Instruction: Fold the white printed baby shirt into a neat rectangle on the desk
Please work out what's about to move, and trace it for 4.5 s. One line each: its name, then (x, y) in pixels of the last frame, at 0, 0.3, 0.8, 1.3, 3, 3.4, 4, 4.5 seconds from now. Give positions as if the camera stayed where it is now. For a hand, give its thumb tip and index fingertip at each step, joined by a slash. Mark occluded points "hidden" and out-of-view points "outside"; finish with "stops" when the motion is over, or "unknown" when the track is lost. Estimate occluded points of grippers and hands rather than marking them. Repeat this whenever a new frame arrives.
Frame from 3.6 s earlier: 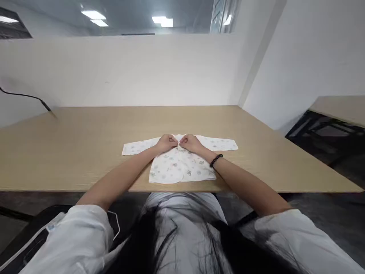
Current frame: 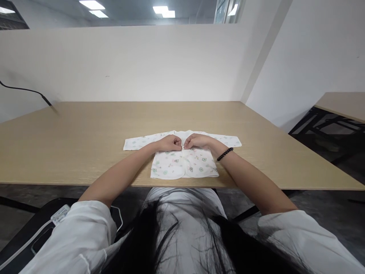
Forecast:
white printed baby shirt: (184, 157) (184, 157) (185, 161) (184, 161) (183, 154) (183, 155) (178, 149) (179, 152)
left hand: (180, 151)/(177, 150) (180, 151)/(175, 150) (184, 161)/(179, 159) (182, 162)/(180, 160) (153, 140)/(148, 136) (140, 142)/(139, 140) (128, 162)/(127, 158) (123, 157)/(117, 158)

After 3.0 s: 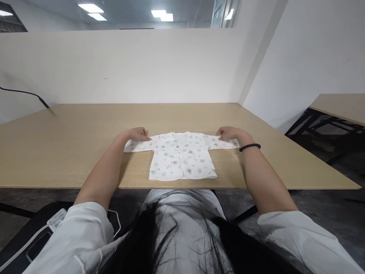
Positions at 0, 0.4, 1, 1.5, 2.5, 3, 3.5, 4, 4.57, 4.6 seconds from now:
white printed baby shirt: (182, 155) (182, 156) (176, 151) (178, 153) (178, 152) (178, 170) (180, 171) (180, 156) stops
left hand: (152, 141)/(146, 138) (139, 144)/(138, 142) (127, 164)/(126, 159) (122, 159)/(116, 160) (168, 168)/(163, 143) (152, 189)/(163, 178) (150, 175)/(154, 174) (158, 161)/(157, 155) (163, 160)/(157, 146) (167, 163)/(161, 146)

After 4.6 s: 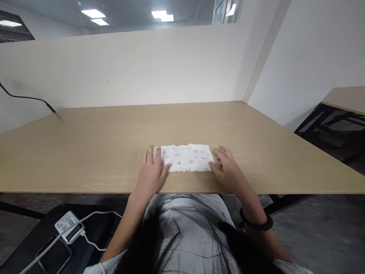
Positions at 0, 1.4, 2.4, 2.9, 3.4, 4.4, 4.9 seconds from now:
white printed baby shirt: (185, 158) (191, 205) (203, 244) (192, 211) (180, 209) (177, 211) (168, 211)
left hand: (170, 166)/(163, 149) (146, 222)/(156, 216) (193, 232)/(189, 242) (165, 179)/(162, 186) (175, 198)/(166, 195) (159, 180)/(157, 186) (159, 180)/(159, 187)
right hand: (209, 163)/(208, 150) (239, 216)/(229, 210) (200, 217)/(201, 219) (246, 188)/(238, 194) (202, 200)/(206, 203) (205, 225)/(203, 208) (187, 221)/(182, 217)

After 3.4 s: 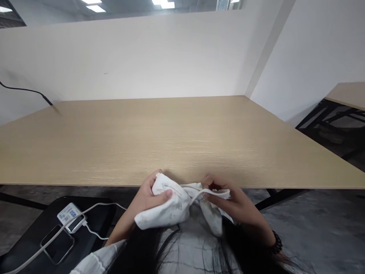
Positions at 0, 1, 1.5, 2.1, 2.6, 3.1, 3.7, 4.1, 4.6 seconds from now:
white printed baby shirt: (180, 202) (176, 204) (168, 204) (164, 202) (189, 221) (187, 218) (200, 211) (202, 200) (193, 158)
left hand: (175, 191)/(166, 188) (159, 174)/(157, 180) (159, 173)/(159, 181) unknown
right hand: (202, 194)/(205, 196) (204, 217)/(202, 201) (186, 214)/(181, 209) (187, 205)/(178, 202) (270, 224)/(214, 192) (199, 215)/(190, 200) (232, 185)/(243, 177) (243, 174)/(242, 167) (243, 120)/(250, 129)

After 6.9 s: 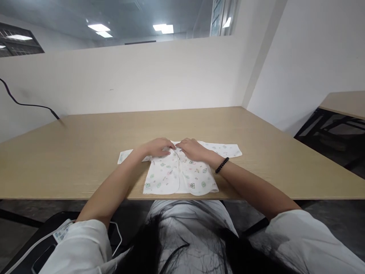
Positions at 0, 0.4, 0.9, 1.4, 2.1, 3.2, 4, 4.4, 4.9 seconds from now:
left hand: (170, 153)/(175, 152) (173, 154)/(173, 154) (178, 151)/(178, 151) (178, 151)/(177, 153) (180, 151)/(176, 155) (176, 153)/(178, 155) (179, 161)/(177, 162) stops
right hand: (182, 150)/(175, 150) (185, 152)/(182, 152) (190, 148)/(185, 148) (180, 151)/(184, 151) (183, 151)/(181, 153) (186, 155)/(182, 157) (186, 160)/(185, 161) (185, 159)/(183, 162) (182, 162)/(183, 162)

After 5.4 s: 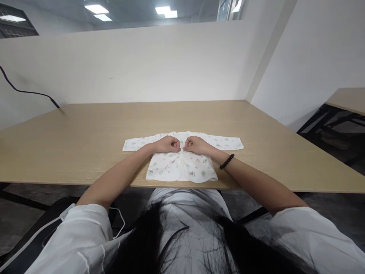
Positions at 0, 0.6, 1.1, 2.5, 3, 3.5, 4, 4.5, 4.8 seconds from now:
white printed baby shirt: (182, 158) (182, 162) (182, 162) (182, 161) (183, 155) (183, 155) (181, 137) (184, 153) (184, 152)
left hand: (179, 152)/(174, 152) (180, 163)/(178, 162) (180, 164)/(179, 163) (178, 159)/(176, 159) (174, 141)/(169, 142) (140, 142)/(136, 141) (129, 144)/(127, 144) (128, 157)/(120, 158) (127, 151)/(123, 147)
right hand: (185, 150)/(186, 149) (190, 163)/(192, 161) (188, 164)/(187, 164) (187, 161)/(187, 161) (194, 142)/(199, 140) (227, 135)/(231, 134) (241, 134)/(243, 135) (247, 154)/(250, 159) (214, 141)/(220, 130)

